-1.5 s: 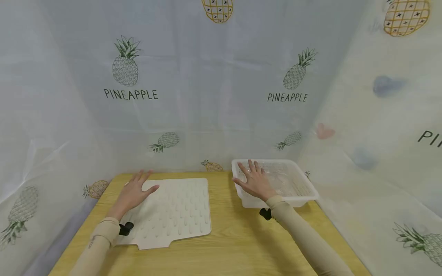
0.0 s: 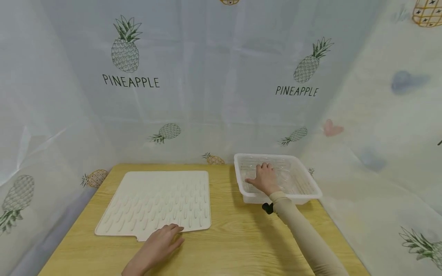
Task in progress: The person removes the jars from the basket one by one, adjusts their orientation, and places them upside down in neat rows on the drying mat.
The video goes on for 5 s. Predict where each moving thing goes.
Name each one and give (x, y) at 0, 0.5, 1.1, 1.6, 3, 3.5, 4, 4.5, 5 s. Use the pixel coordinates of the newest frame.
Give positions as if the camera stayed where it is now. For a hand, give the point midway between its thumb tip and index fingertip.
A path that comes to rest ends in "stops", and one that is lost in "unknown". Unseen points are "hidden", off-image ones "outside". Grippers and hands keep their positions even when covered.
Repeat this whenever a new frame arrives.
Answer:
clear plastic jar: (253, 179) (252, 178) (250, 166) (238, 165) (217, 171) (218, 168) (214, 169) (205, 168) (191, 174)
left hand: (182, 238) (182, 234) (191, 211) (207, 179) (220, 171) (213, 169) (208, 171) (204, 173) (190, 178)
right hand: (254, 178) (253, 177) (249, 162) (236, 161) (221, 172) (238, 159) (232, 160) (216, 161) (198, 173)

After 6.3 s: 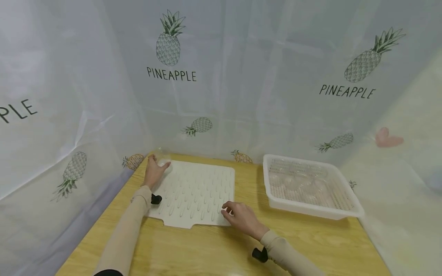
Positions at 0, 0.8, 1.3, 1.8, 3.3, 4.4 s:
clear plastic jar: hidden (302, 185) (303, 184) (303, 184) (296, 172) (258, 170)
left hand: (160, 159) (162, 176) (179, 210) (185, 223) (201, 199) (254, 169)
right hand: (222, 214) (244, 189) (290, 172) (303, 183) (298, 167) (259, 168)

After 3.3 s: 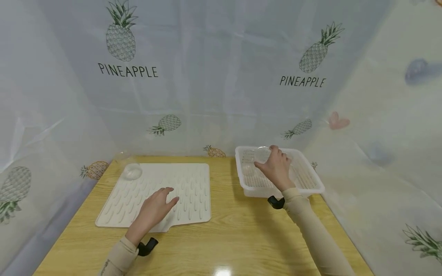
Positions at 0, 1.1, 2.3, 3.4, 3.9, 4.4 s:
clear plastic jar: (263, 159) (226, 161) (215, 157) (175, 167) (154, 167) (151, 166)
left hand: (174, 196) (223, 161) (206, 155) (152, 195) (122, 227) (122, 228)
right hand: (265, 155) (227, 159) (236, 155) (189, 153) (157, 156) (150, 160)

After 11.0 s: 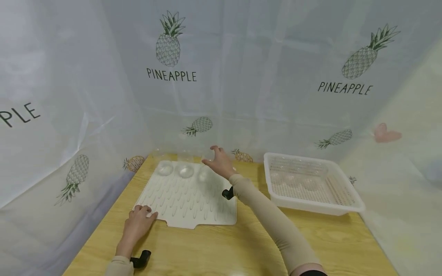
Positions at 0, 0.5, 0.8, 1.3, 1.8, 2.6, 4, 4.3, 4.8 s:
clear plastic jar: (312, 180) (312, 180) (312, 180) (312, 180) (312, 180) (319, 174) (319, 162) (306, 154) (251, 163)
right hand: (207, 155) (205, 159) (206, 158) (206, 158) (226, 152) (327, 162) (324, 158) (309, 148) (251, 162)

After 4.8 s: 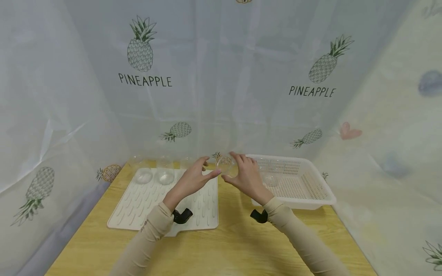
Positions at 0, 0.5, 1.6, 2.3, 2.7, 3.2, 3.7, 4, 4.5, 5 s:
clear plastic jar: (227, 165) (217, 169) (211, 174) (198, 179) (147, 181) (130, 181) (130, 182) (129, 181) (133, 184) (133, 184)
left hand: (214, 165) (215, 169) (206, 175) (195, 183) (148, 180) (126, 179) (128, 181) (126, 186) (144, 212) (177, 224)
right hand: (228, 164) (217, 172) (219, 164) (198, 177) (190, 211) (190, 230) (191, 230) (192, 224) (230, 177) (277, 159)

